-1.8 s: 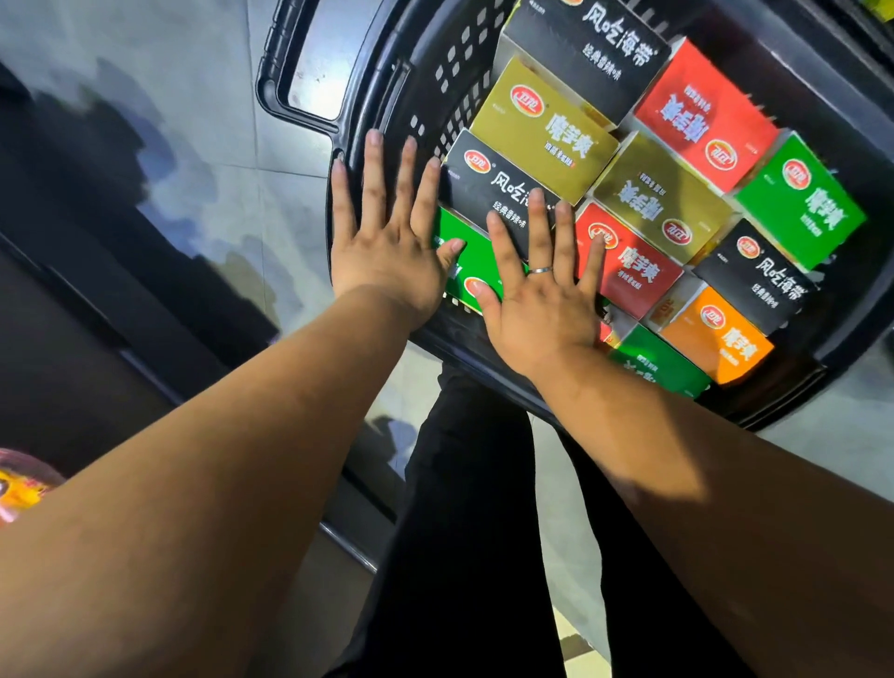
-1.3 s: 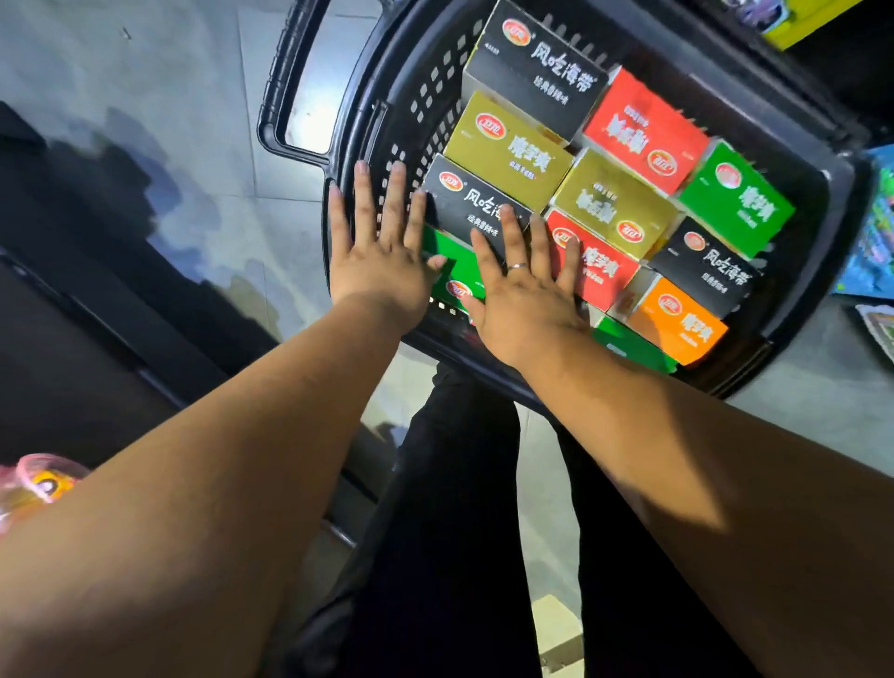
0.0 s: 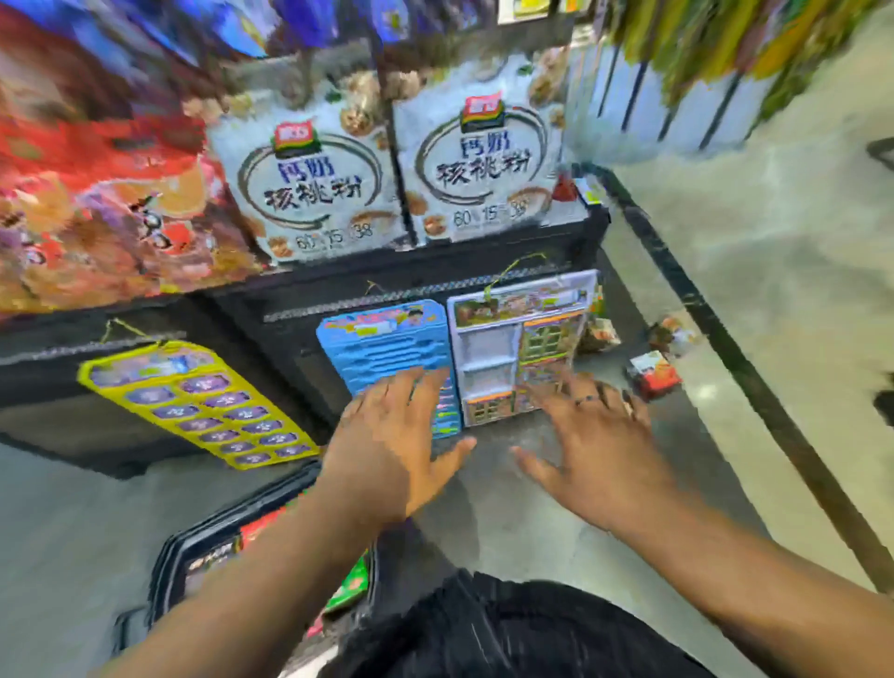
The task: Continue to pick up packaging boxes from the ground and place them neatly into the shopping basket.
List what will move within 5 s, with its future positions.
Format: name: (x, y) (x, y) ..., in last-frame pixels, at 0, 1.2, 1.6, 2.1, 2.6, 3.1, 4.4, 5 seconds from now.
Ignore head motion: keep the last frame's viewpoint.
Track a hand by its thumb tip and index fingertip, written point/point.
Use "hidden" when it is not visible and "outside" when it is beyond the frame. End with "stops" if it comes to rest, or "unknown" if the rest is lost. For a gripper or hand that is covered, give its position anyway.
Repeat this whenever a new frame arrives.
gold and white snack box: hidden (601, 337) (601, 337) (601, 337) (601, 337) (599, 337) (667, 233) (720, 231)
gold and white snack box: (673, 335) (673, 335) (673, 335) (673, 335) (673, 335) (665, 333) (732, 206) (780, 185)
left hand: (481, 433)/(449, 377) (768, 201)/(745, 183) (773, 194)/(752, 169) (691, 227)/(671, 209) (628, 300)/(614, 287) (606, 332)/(587, 324) (686, 210)/(647, 230) (742, 217)/(715, 229)
right hand: (527, 450)/(542, 394) (829, 214)/(857, 182) (819, 211)/(828, 185) (739, 238)/(749, 221) (676, 316)/(684, 299) (671, 341)/(676, 322) (746, 180)/(742, 201) (782, 153)/(763, 156)

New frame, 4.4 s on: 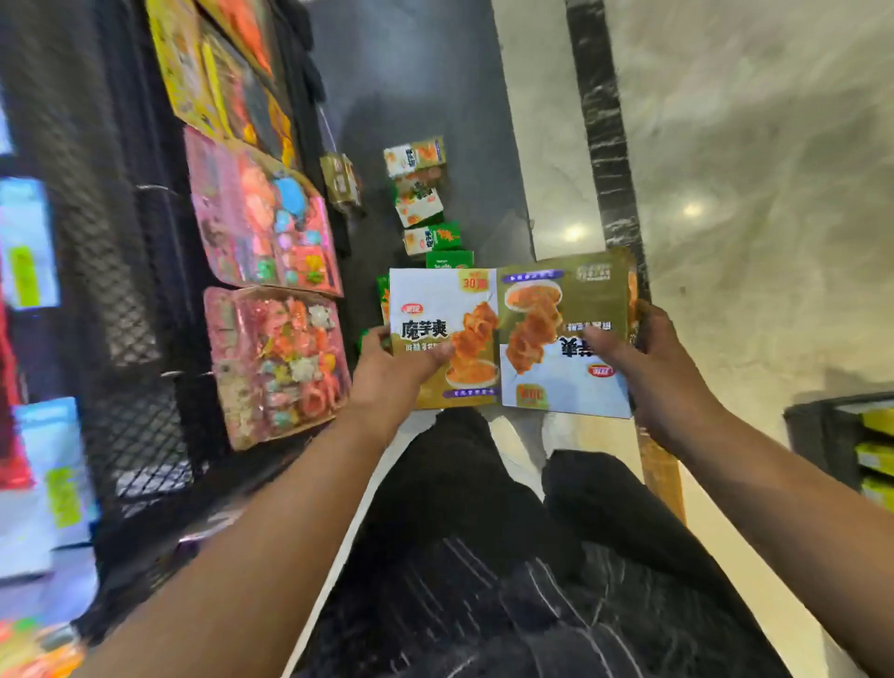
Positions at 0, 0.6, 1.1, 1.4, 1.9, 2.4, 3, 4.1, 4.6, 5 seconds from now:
gold and white snack box: (444, 338) (394, 609) outside outside outside outside outside outside outside outside
gold and white snack box: (567, 335) (560, 561) outside outside outside outside outside outside outside (1, 657)
left hand: (454, 343)/(400, 332) (400, 663)/(338, 662) outside outside outside outside outside outside outside outside
right hand: (583, 332)/(608, 302) (557, 550)/(544, 450) outside outside outside outside outside outside (11, 676)/(15, 668) (33, 665)/(42, 650)

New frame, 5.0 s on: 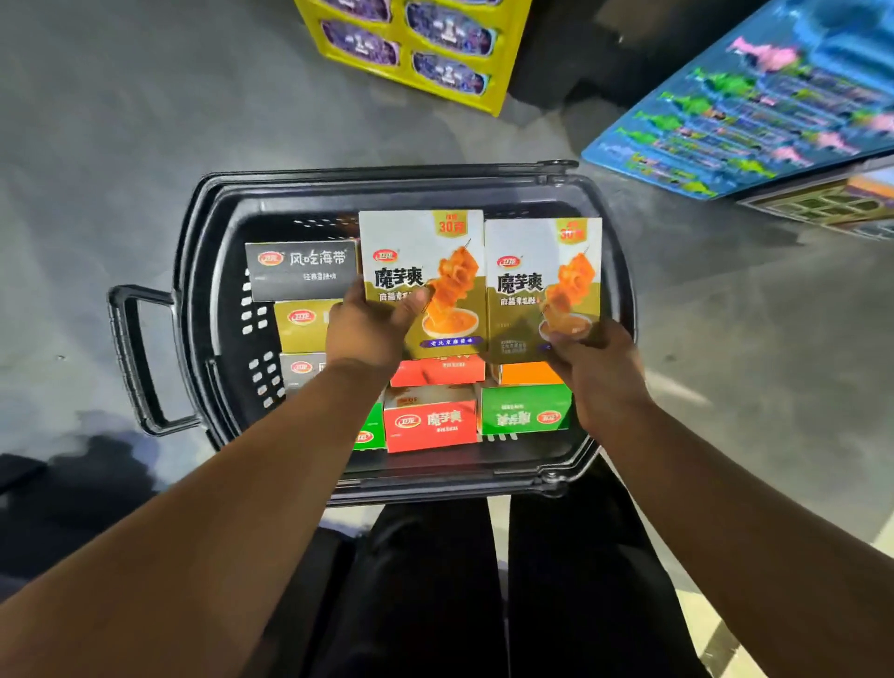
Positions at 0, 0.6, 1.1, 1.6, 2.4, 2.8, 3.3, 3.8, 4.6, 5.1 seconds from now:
gold and white snack box: (545, 291) (537, 282) (540, 264) stops
left hand: (428, 283)/(386, 286) (420, 293)/(358, 273) (563, 407)/(492, 209) unknown
right hand: (543, 334)/(559, 317) (536, 318)/(561, 304) (691, 428)/(794, 300) unknown

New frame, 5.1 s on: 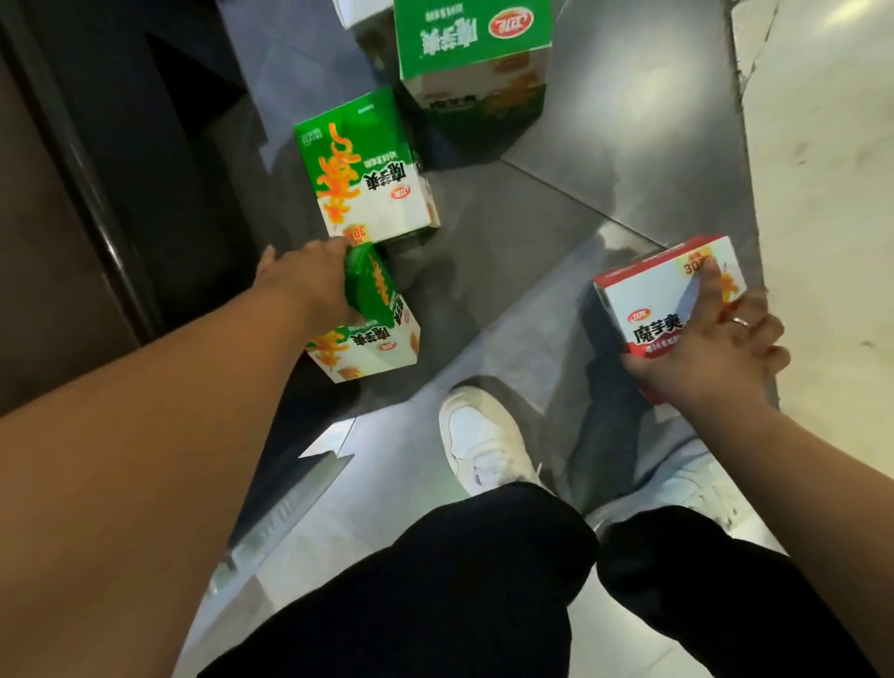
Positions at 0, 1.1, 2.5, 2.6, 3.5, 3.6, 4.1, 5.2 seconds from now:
green and white snack box: (363, 319) hidden hidden hidden hidden hidden outside outside
red and white snack box: (675, 310) hidden hidden hidden hidden hidden outside outside

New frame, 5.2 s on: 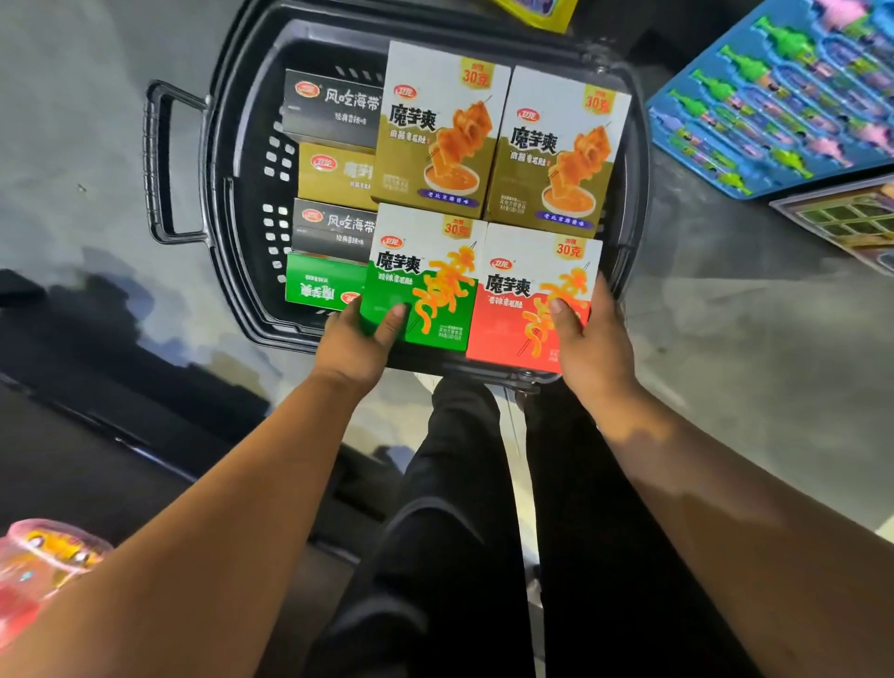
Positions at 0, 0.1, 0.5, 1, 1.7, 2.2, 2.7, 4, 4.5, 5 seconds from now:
left hand: (409, 298)/(364, 296) (409, 310)/(379, 305) (412, 326)/(369, 292) (398, 335)/(351, 272) (427, 354)/(365, 263) unknown
right hand: (556, 293)/(579, 268) (550, 296)/(576, 269) (517, 370)/(587, 278) (529, 359)/(589, 276) (532, 371)/(584, 276) outside unknown

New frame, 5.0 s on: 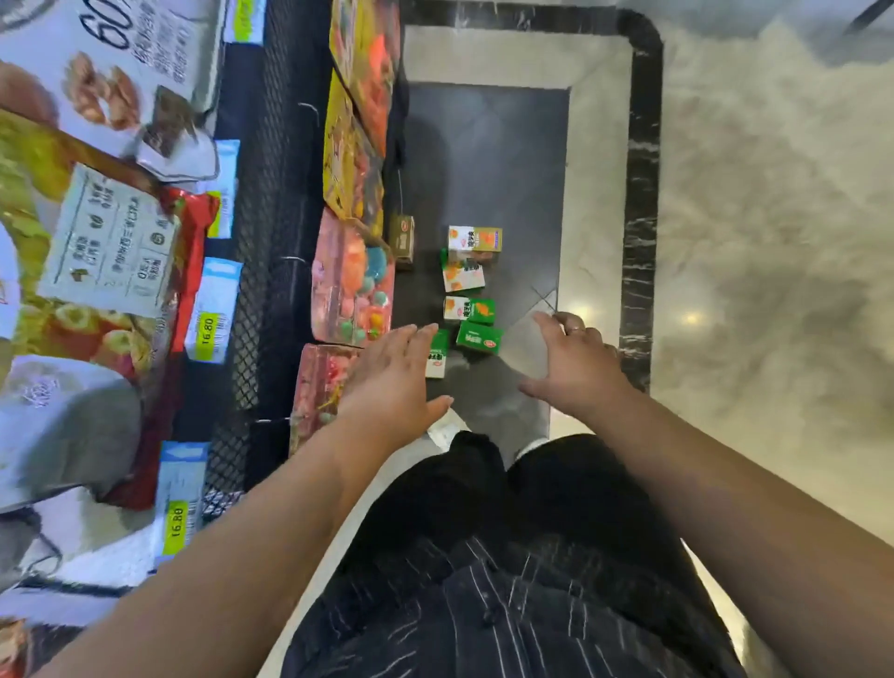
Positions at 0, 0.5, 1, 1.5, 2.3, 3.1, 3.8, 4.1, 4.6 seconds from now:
green and white snack box: (478, 338) (478, 338) (473, 336) (472, 356) (429, 347) (448, 338) (411, 660) outside outside
green and white snack box: (469, 309) (469, 309) (469, 309) (469, 309) (459, 308) (526, 301) (610, 421) outside outside
left hand: (450, 386)/(427, 311) (457, 359)/(435, 322) (452, 376)/(437, 348) (466, 356)/(439, 347) (425, 342)/(417, 348) (432, 332)/(432, 339) outside/(394, 626) outside outside
right hand: (517, 378)/(538, 306) (494, 355)/(503, 311) (484, 350)/(490, 325) (479, 342)/(473, 333) (466, 323)/(470, 294) (549, 292)/(537, 297) (710, 438)/(631, 389) outside outside

